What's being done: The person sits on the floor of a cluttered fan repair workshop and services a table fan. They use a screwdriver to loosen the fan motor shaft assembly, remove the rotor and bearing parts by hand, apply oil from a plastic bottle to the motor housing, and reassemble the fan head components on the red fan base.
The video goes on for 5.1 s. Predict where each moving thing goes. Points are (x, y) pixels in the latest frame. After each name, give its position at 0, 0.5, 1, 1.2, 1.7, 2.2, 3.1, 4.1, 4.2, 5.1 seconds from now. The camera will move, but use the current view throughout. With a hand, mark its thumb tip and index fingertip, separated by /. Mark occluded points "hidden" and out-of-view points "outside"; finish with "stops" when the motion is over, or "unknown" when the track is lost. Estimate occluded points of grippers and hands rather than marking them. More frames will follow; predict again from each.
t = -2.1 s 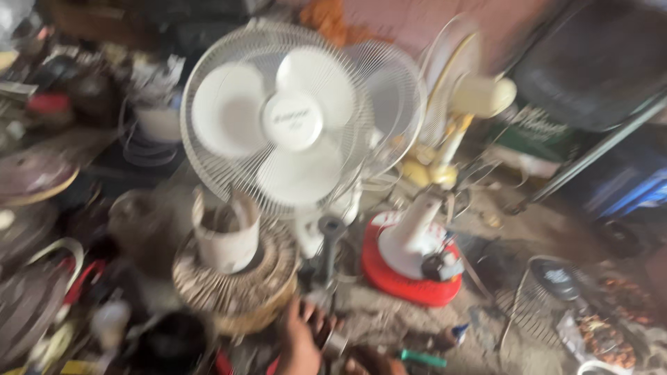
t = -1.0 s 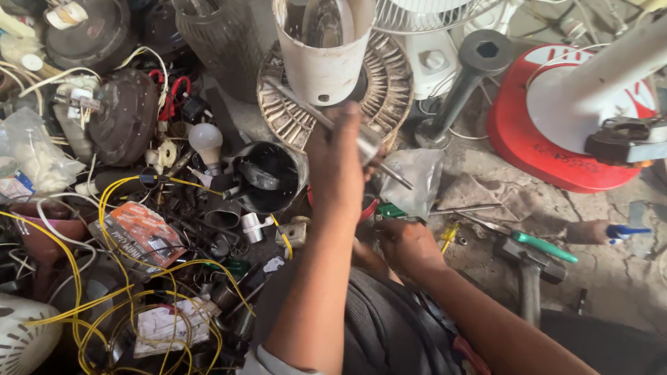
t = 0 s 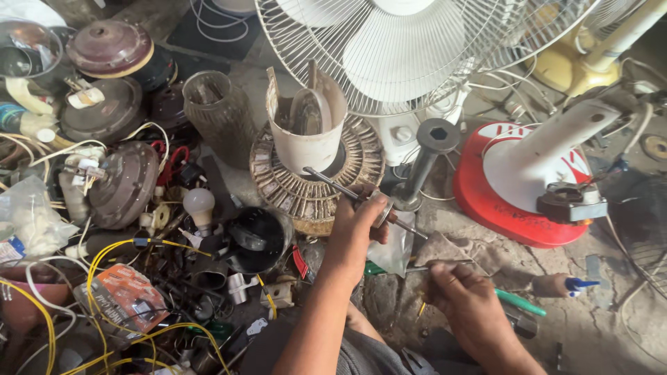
metal rotor with shaft: (376, 208) (391, 213) (403, 219) (405, 216) (384, 201) (316, 204) (412, 246) (420, 246) (422, 249) (433, 247)
left hand: (379, 200)/(374, 192) (399, 208)/(395, 196) (407, 214)/(404, 202) (412, 214)/(407, 201) (399, 199)/(386, 192) (307, 183)/(315, 186) (424, 254)/(411, 227) (417, 257)/(424, 225) (413, 241)/(426, 224) (436, 225)/(434, 221)
right hand: (439, 268)/(430, 272) (466, 253)/(458, 250) (440, 248)/(437, 238) (436, 235)/(424, 229) (480, 272)/(459, 245) (387, 283)/(386, 278) (476, 259)/(470, 255) (491, 246)/(486, 243) (496, 245)/(490, 245) (456, 230)/(461, 231)

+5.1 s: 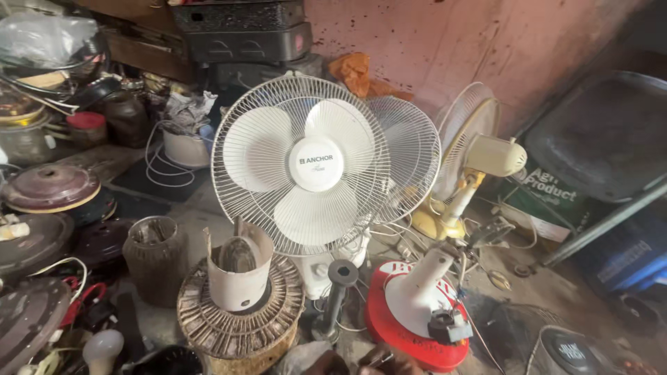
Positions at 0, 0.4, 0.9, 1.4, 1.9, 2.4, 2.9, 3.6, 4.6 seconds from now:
left hand: (346, 356)/(345, 353) (326, 370)/(328, 344) (331, 371)/(335, 350) outside/(334, 349) outside/(333, 339) outside/(331, 348) (334, 371)/(336, 355) (324, 344)/(334, 347) (330, 345)/(334, 345)
right hand: (363, 360)/(367, 360) outside outside outside outside (360, 373)/(359, 370) outside outside outside

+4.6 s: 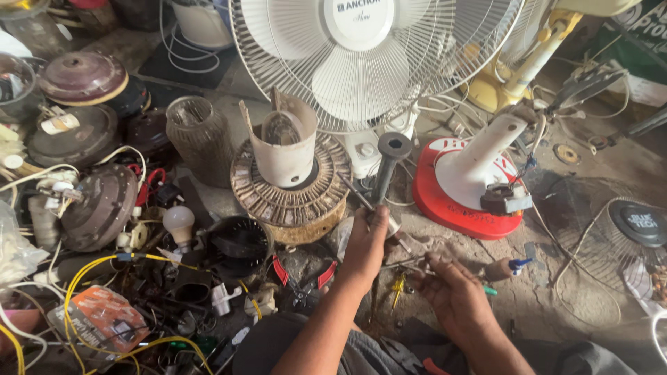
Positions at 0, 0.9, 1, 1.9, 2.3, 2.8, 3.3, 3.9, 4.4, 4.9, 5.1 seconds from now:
metal rotor with shaft: (387, 225) (402, 229) (408, 230) (396, 235) (420, 281) (445, 201) (426, 200) (432, 212) (430, 218) (442, 233) (450, 243)
left hand: (383, 210)/(386, 211) (398, 219)/(402, 221) (401, 220)/(405, 220) (406, 245)/(393, 223) (407, 269)/(413, 244) (373, 227)/(363, 207) (373, 224)/(368, 204) (389, 230)/(381, 209) (407, 230)/(404, 221) (414, 250)/(414, 244) (430, 268)/(421, 240)
right hand: (441, 265)/(431, 261) (431, 256)/(419, 246) (433, 249)/(418, 242) (455, 262)/(466, 235) (406, 300)/(415, 239) (425, 206)/(441, 191) (410, 202)/(419, 193) (446, 209)/(433, 209) (433, 228)/(436, 196) (464, 238)/(450, 219) (477, 246)/(462, 234)

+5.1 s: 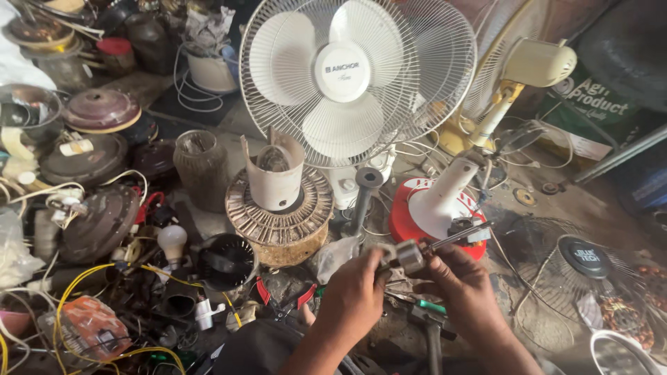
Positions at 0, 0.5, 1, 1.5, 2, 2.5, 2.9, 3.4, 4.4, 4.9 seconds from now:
metal rotor with shaft: (410, 257) (440, 300) (467, 311) (497, 308) (425, 331) (433, 336) (439, 339) (516, 309) (566, 258) (505, 231)
motor stator with copper windings: (465, 230) (465, 230) (465, 230) (465, 230) (465, 230) (465, 230) (465, 230) (467, 232) (494, 241) (490, 242)
left hand: (392, 278)/(385, 253) (463, 339)/(444, 271) (503, 336)/(482, 295) (519, 320)/(519, 303) (417, 295)/(430, 280) (396, 281)/(391, 275) (418, 310)/(398, 293) (470, 261)/(471, 216) (471, 207)/(481, 217) (473, 207)/(478, 224)
right hand: (432, 261)/(422, 253) (474, 292)/(460, 274) (485, 350)/(475, 300) (518, 362)/(506, 351) (449, 335)/(429, 329) (383, 321)/(386, 309) (444, 349)/(433, 320) (526, 308)/(518, 300) (548, 278)/(583, 241) (499, 251)/(514, 213)

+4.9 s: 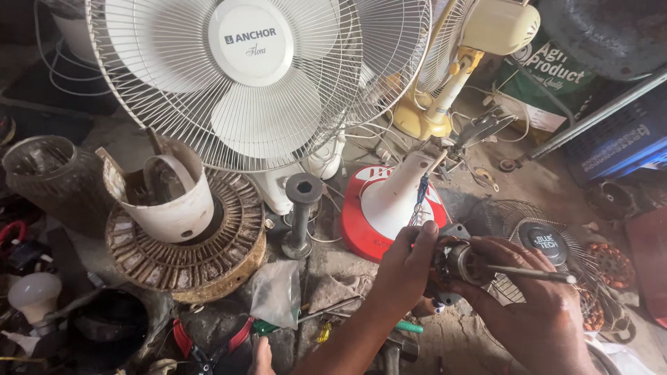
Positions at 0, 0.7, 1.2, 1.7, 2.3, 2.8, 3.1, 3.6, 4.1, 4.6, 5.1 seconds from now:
metal rotor with shaft: (466, 264) (451, 259) (441, 255) (440, 257) (428, 250) (427, 245) (424, 244) (435, 248) (416, 257) (404, 263) (395, 267)
motor stator with copper windings: (446, 266) (447, 260) (445, 253) (444, 256) (438, 251) (436, 245) (434, 245) (431, 240) (433, 266) (406, 257) (385, 235)
motor end housing with gearbox: hidden hidden hidden hidden hidden hidden hidden (412, 226) (447, 254) (410, 244) (386, 222)
left hand: (427, 225)/(433, 239) (423, 223)/(429, 235) (420, 220)/(424, 227) (422, 226)/(421, 233) (409, 220)/(422, 234) (409, 215)/(417, 226) (407, 214)/(419, 226) (424, 228)/(403, 207) (458, 294)/(407, 214) (418, 260)/(403, 242) (390, 234)/(380, 223)
right hand: (458, 287)/(476, 241) (482, 269)/(485, 249) (487, 272)/(485, 251) (485, 267)/(488, 256) (468, 251)/(461, 238) (465, 248)/(474, 236) (468, 248)/(466, 233) (525, 243)/(477, 235) (464, 270)/(440, 253) (454, 266)/(440, 251) (407, 300)/(396, 299)

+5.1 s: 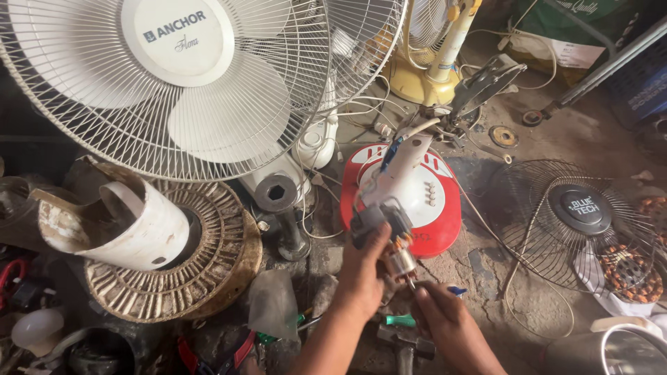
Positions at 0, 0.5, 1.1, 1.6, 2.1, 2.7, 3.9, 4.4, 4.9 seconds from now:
metal rotor with shaft: (399, 261) (381, 278) (355, 292) (294, 326) stops
motor stator with copper windings: (381, 229) (364, 222) (389, 229) (364, 215) (300, 160) (285, 166) (274, 181) (290, 185) (286, 182)
motor end housing with gearbox: (381, 214) (374, 210) (404, 214) (414, 201) (375, 188) (348, 189) (333, 198) (336, 211) (365, 205)
red and white fan base: (401, 196) (401, 196) (401, 196) (401, 196) (401, 196) (401, 196) (379, 207) (373, 223) (373, 223)
left hand: (385, 230)/(377, 214) (395, 237)/(346, 192) (423, 252)/(368, 181) (407, 237)/(351, 171) (330, 187)/(293, 125) (313, 189)/(260, 127) (302, 209)/(254, 159) (315, 214)/(263, 157) (307, 213)/(256, 154)
right hand: (419, 293)/(407, 292) (398, 294)/(397, 299) (408, 241)/(407, 200) (443, 198)/(418, 190) (405, 167)/(368, 178) (378, 172)/(343, 177) (369, 163)/(383, 153) (395, 188)/(409, 178) (377, 198)/(385, 185)

